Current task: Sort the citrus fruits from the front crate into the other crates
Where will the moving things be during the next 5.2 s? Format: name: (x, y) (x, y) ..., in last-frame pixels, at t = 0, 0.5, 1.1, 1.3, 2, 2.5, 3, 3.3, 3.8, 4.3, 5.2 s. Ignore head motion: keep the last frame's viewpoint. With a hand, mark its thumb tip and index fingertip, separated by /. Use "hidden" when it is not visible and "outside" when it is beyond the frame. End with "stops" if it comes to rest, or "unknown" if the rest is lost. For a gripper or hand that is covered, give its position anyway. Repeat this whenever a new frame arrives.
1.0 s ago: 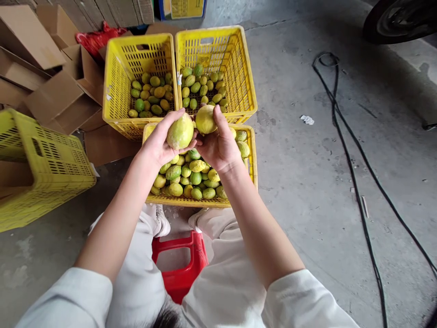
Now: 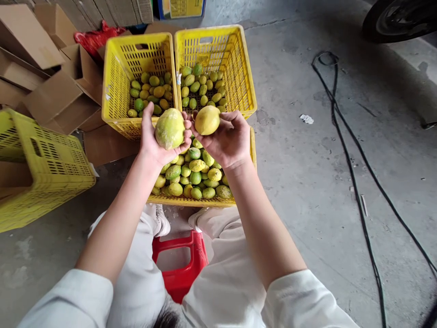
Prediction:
large yellow-green lemon: (170, 128) (169, 127) (181, 127) (176, 133) (177, 133) (181, 127) (178, 133) (175, 124) (182, 122) (180, 131) (179, 136)
small smooth yellow lemon: (208, 120) (225, 127) (222, 126) (220, 132) (222, 130) (211, 118) (208, 132) (216, 124) (218, 122) (219, 122) (213, 125)
left hand: (158, 94)/(183, 106) (162, 91)/(181, 99) (173, 97)/(188, 98) (171, 98)/(189, 103) (171, 103)/(179, 111) (174, 103)/(183, 102) (168, 107)/(186, 108) (171, 104)/(185, 102) (169, 109)/(182, 102) (176, 107)/(185, 109) (176, 111)/(186, 114)
right hand: (222, 94)/(209, 105) (227, 94)/(217, 113) (232, 94)/(216, 104) (228, 91)/(212, 115) (220, 97)/(212, 114) (215, 105)/(214, 102) (211, 104)/(203, 113) (218, 99)/(213, 109) (224, 93)/(214, 106) (220, 103)/(212, 111) (216, 109)/(210, 107)

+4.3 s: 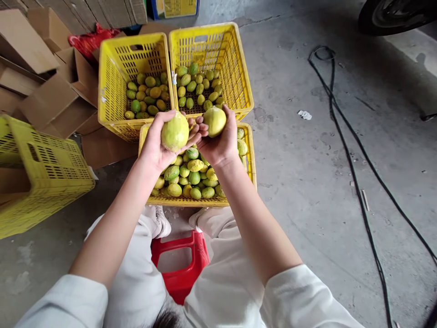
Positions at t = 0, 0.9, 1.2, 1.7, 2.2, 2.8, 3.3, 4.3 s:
large yellow-green lemon: (175, 131) (174, 136) (175, 123) (169, 130) (178, 136) (169, 144) (165, 146) (143, 108)
small smooth yellow lemon: (214, 121) (208, 124) (211, 124) (201, 132) (208, 129) (205, 144) (200, 98) hidden
left hand: (169, 107)/(179, 109) (171, 112)/(181, 114) (165, 103)/(174, 103) (162, 117)/(172, 113) (176, 109)/(181, 114) (157, 127)/(163, 130) (155, 131)/(160, 133) (115, 114)/(137, 108)
right hand: (214, 102)/(206, 111) (211, 109)/(204, 106) (211, 103)/(212, 108) (204, 121)/(199, 116) (209, 113)/(202, 113) (208, 139)/(205, 130) (218, 112)/(208, 99) (235, 114)/(226, 96)

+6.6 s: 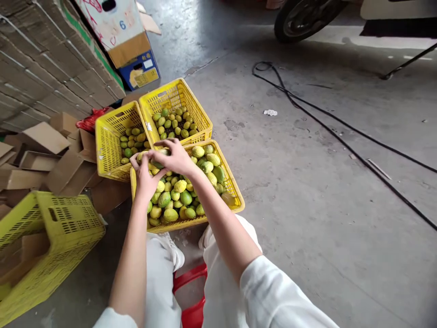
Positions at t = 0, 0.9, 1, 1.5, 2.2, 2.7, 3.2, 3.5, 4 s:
large bumpy yellow lemon: hidden (148, 204) (146, 200) (144, 218) (145, 209) (136, 208) (146, 205) (150, 207) (152, 203)
dark green citrus fruit: hidden (169, 182) (170, 179) (175, 204) (172, 198) (181, 197) (176, 194) (174, 198) (172, 197)
left hand: (170, 164)/(154, 155) (141, 188)/(145, 190) (132, 188)/(142, 186) (134, 210)/(137, 201) (131, 202)/(140, 195) (125, 207)/(129, 197) (133, 206)/(138, 192) (142, 203)/(145, 192) (141, 201)/(142, 190)
right hand: (144, 148)/(153, 148) (166, 169)/(166, 173) (171, 169)/(167, 172) (166, 194)/(171, 189) (174, 186)/(169, 189) (180, 186)/(178, 184) (179, 189)/(169, 179) (170, 192)/(170, 179) (172, 190)/(171, 181)

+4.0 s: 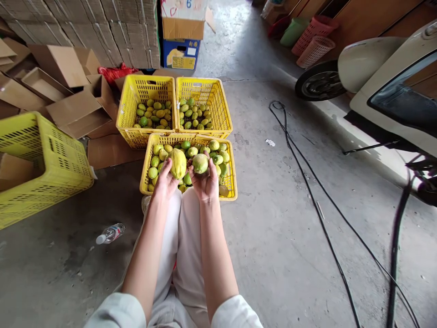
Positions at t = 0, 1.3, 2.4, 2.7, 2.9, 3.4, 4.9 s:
large bumpy yellow lemon: (178, 164) (178, 164) (175, 166) (173, 166) (173, 163) (173, 164) (167, 167)
left hand: (170, 159)/(172, 150) (168, 157)/(175, 150) (173, 158)/(170, 151) (164, 157)/(172, 152) (164, 160)/(167, 148) (165, 156)/(169, 150) (164, 157)/(162, 152)

